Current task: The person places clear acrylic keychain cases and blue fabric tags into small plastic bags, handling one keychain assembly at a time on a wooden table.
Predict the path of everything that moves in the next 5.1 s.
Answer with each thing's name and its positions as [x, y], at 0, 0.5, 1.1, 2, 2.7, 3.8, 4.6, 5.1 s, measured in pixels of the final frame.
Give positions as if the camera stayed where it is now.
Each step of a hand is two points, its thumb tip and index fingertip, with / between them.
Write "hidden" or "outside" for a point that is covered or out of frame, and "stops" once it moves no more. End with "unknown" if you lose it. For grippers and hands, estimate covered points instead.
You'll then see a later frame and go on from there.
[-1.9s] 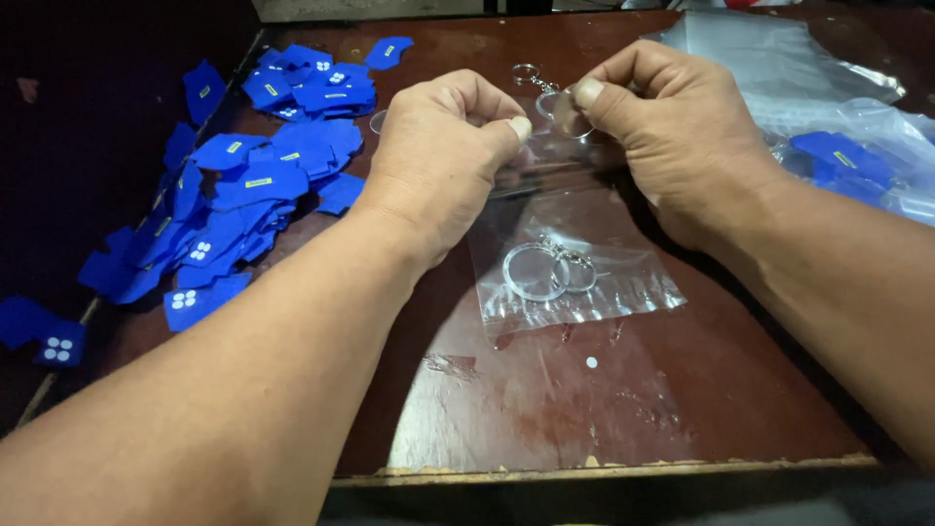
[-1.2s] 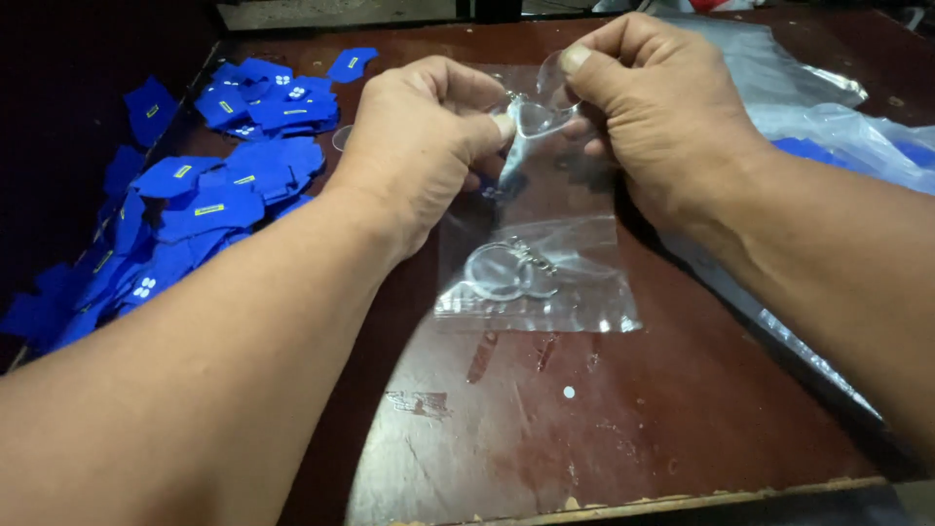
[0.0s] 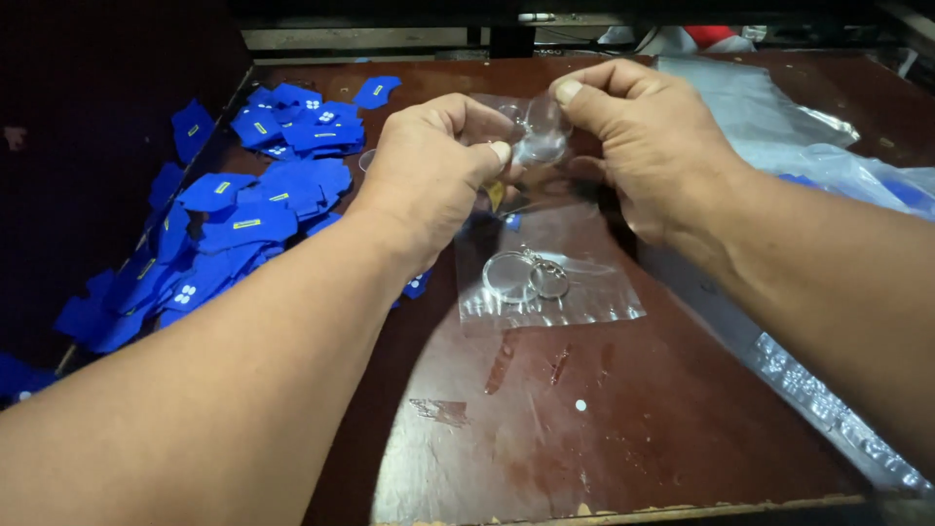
clear plastic bag with keychain: [541, 219] [537, 218] [527, 223] [531, 226] [534, 225] [535, 229] [536, 236] [539, 240]
clear acrylic disc: [548, 114] [556, 251] [582, 261] [610, 237] [676, 145] [615, 116] [558, 117] [575, 117]
left hand: [499, 156]/[516, 138] [490, 153]/[506, 138] [492, 155]/[507, 144] [489, 160]/[505, 145] [491, 157]/[502, 147] [491, 164]/[506, 149] [496, 164]/[511, 147] [507, 156]/[508, 161]
right hand: [551, 92]/[562, 98] [617, 162]/[603, 154] [570, 273]/[574, 248] [593, 242]/[594, 259] [666, 119]/[666, 137] [605, 102]/[597, 97] [554, 113]/[548, 117] [569, 107]/[580, 119]

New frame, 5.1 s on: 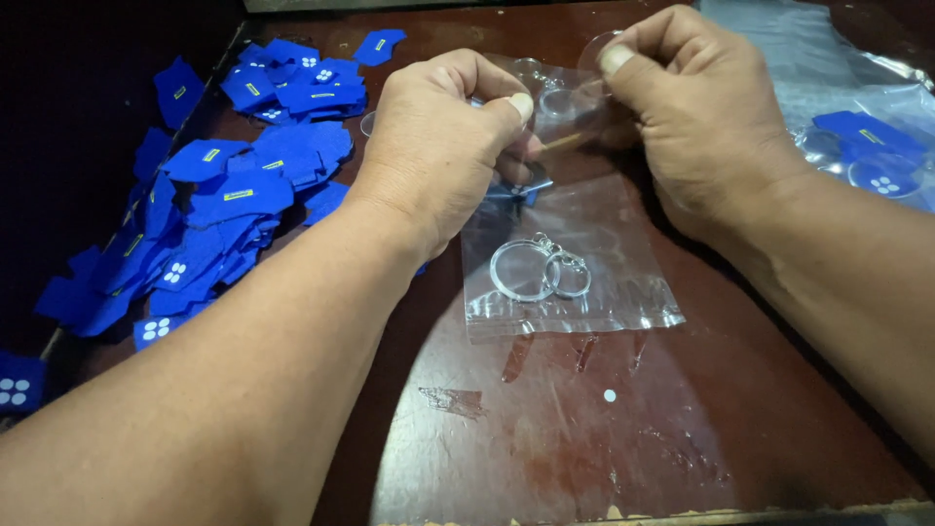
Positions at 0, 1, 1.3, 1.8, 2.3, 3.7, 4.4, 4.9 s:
clear plastic bag with keychain: [558, 207] [558, 209] [560, 211] [584, 203] [585, 192] [592, 193] [594, 197] [597, 199]
clear acrylic disc: [603, 61] [586, 75] [574, 94] [605, 74] [619, 63] [631, 68] stops
bunch of blue fabric tags: [295, 82] [295, 82] [295, 82] [295, 82] [295, 82] [296, 84] [240, 46] [277, 137]
left hand: [523, 109]/[524, 116] [521, 107]/[523, 114] [529, 105]/[527, 107] [571, 125]/[546, 134] [408, 61]/[411, 51] [395, 130]/[402, 101] [203, 69]/[194, 71] [328, 145]/[311, 90]
right hand: [596, 50]/[610, 64] [597, 46]/[589, 64] [570, 72]/[574, 84] [603, 58]/[609, 71] [619, 54]/[632, 69] [636, 58]/[632, 70] [633, 61]/[645, 72] [628, 62]/[639, 70]

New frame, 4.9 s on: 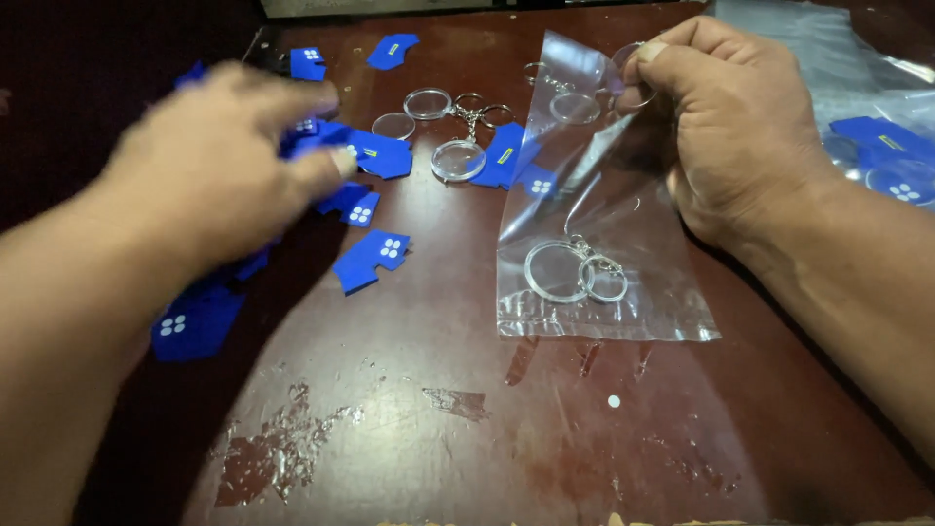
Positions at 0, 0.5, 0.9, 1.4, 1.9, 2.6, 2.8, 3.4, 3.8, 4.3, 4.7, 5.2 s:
clear plastic bag with keychain: [599, 202] [596, 199] [596, 199] [592, 200] [598, 223] [601, 228] [593, 218] [581, 209] [591, 211] [589, 226] stops
clear acrylic disc: [630, 76] [632, 75] [630, 76] [623, 71] [605, 81] [631, 80] [629, 79] [603, 71] [619, 37] [611, 63] [633, 30] [586, 74]
bunch of blue fabric tags: [285, 139] [278, 116] [237, 130] [250, 137] stops
left hand: [334, 147]/[319, 94] [315, 152]/[304, 112] [360, 145]/[372, 146] [516, 75]/[474, 27] [556, 130]/[563, 136] [557, 150]/[568, 163] [554, 126]/[551, 144] [534, 120]/[537, 121] [533, 113]/[537, 124] [542, 113]/[542, 122] [531, 124]/[545, 116] [538, 114]/[536, 128]
right hand: [630, 66]/[640, 73] [636, 68]/[647, 79] [633, 68]/[641, 73] [620, 66]/[632, 75] [606, 54]/[614, 75] [638, 67]/[648, 72] [631, 62]/[642, 73] [607, 47]/[611, 66] [628, 14]/[633, 33] [613, 40]/[614, 57] [640, 29]/[647, 34] [597, 55]/[606, 69]

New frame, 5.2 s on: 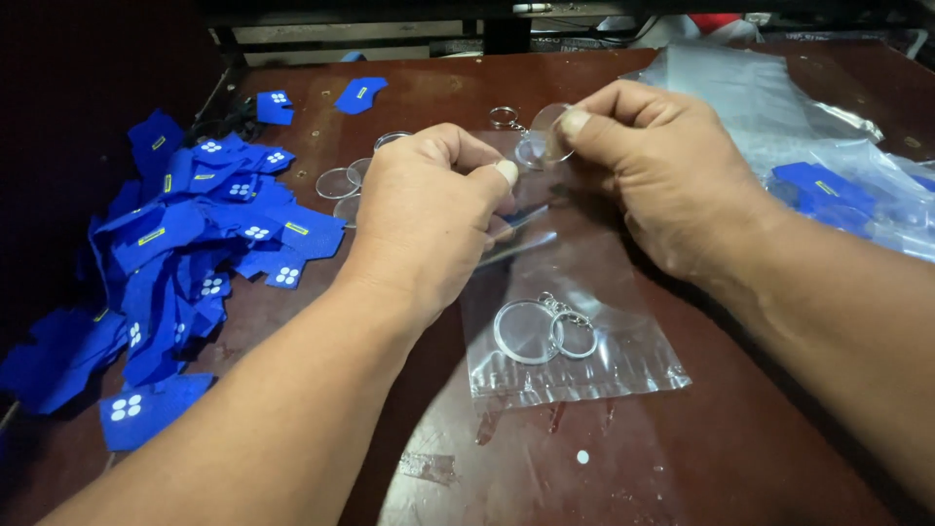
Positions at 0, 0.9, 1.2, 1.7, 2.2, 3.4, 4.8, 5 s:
clear acrylic disc: [552, 133] [582, 105] [559, 121] [554, 130] [537, 150] [570, 106] [542, 160] [540, 162]
left hand: [507, 173]/[506, 187] [504, 165]/[501, 185] [504, 168]/[511, 164] [501, 168]/[501, 177] [505, 168]/[509, 173] [512, 171]/[505, 185] [503, 169]/[497, 179] [502, 175]/[495, 179]
right hand: [562, 116]/[571, 130] [586, 98]/[596, 112] [564, 106]/[572, 123] [561, 108]/[572, 126] [542, 134]/[554, 150] [573, 94]/[581, 111] [550, 146]/[561, 165] [552, 152]/[565, 156]

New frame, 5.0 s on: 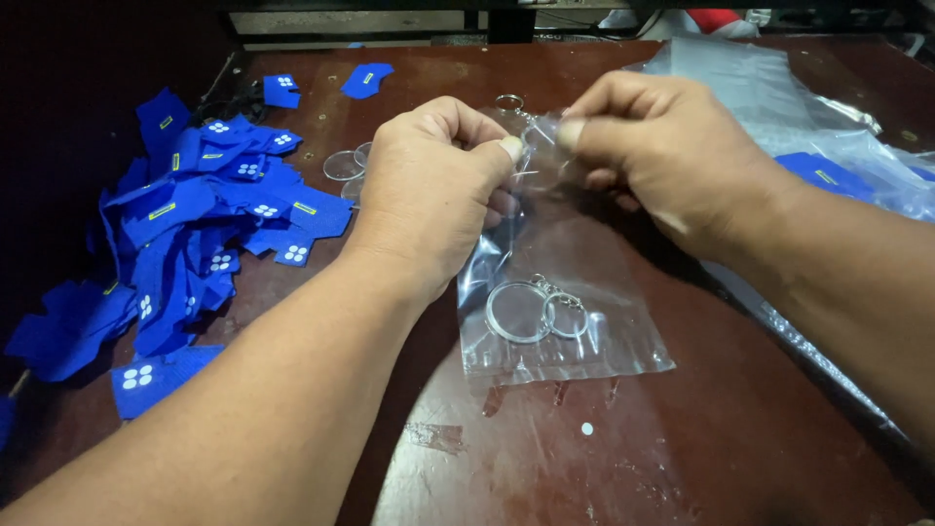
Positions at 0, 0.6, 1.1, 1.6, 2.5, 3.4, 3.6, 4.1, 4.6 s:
clear plastic bag with keychain: [555, 256] [555, 253] [545, 259] [542, 257] [542, 261] [548, 260] [546, 261] [545, 250] [548, 222]
clear acrylic disc: [546, 143] [561, 134] [562, 127] [571, 113] [569, 144] [575, 82] [580, 70] [560, 125] [582, 199]
left hand: [510, 154]/[503, 158] [513, 151]/[506, 160] [518, 146]/[507, 158] [516, 138]/[513, 165] [512, 144]/[502, 169] [518, 136]/[510, 160] [518, 134]/[512, 162] [510, 130]/[507, 152] [507, 114]/[507, 130]
right hand: [559, 133]/[572, 137] [563, 120]/[580, 133] [562, 115]/[576, 136] [574, 101]/[585, 118] [573, 128]/[588, 147] [576, 74]/[588, 87] [580, 62]/[588, 77] [560, 115]/[580, 132] [566, 112]/[556, 73]

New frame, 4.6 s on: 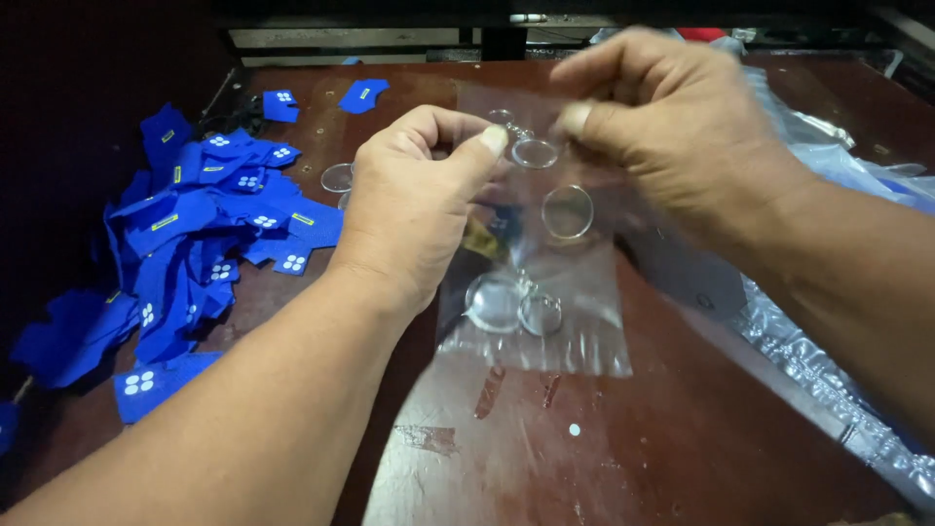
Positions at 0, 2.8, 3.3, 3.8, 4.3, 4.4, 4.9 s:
clear plastic bag with keychain: [535, 234] [507, 191] [515, 161] [526, 173] [531, 174] [531, 179] [536, 204]
clear acrylic disc: [567, 212] [557, 259] [562, 262] [571, 263] [581, 263] [583, 263] [574, 272]
left hand: [495, 133]/[496, 148] [480, 149]/[484, 159] [475, 181]/[493, 170] [488, 167]/[501, 176] [494, 164]/[505, 176] [500, 163]/[506, 176] [514, 163]/[509, 167]
right hand: [550, 131]/[541, 95] outside [500, 266]/[470, 192] [460, 396]/[410, 334] [462, 386]/[412, 327] [463, 439]/[398, 394] [603, 146]/[640, 104]

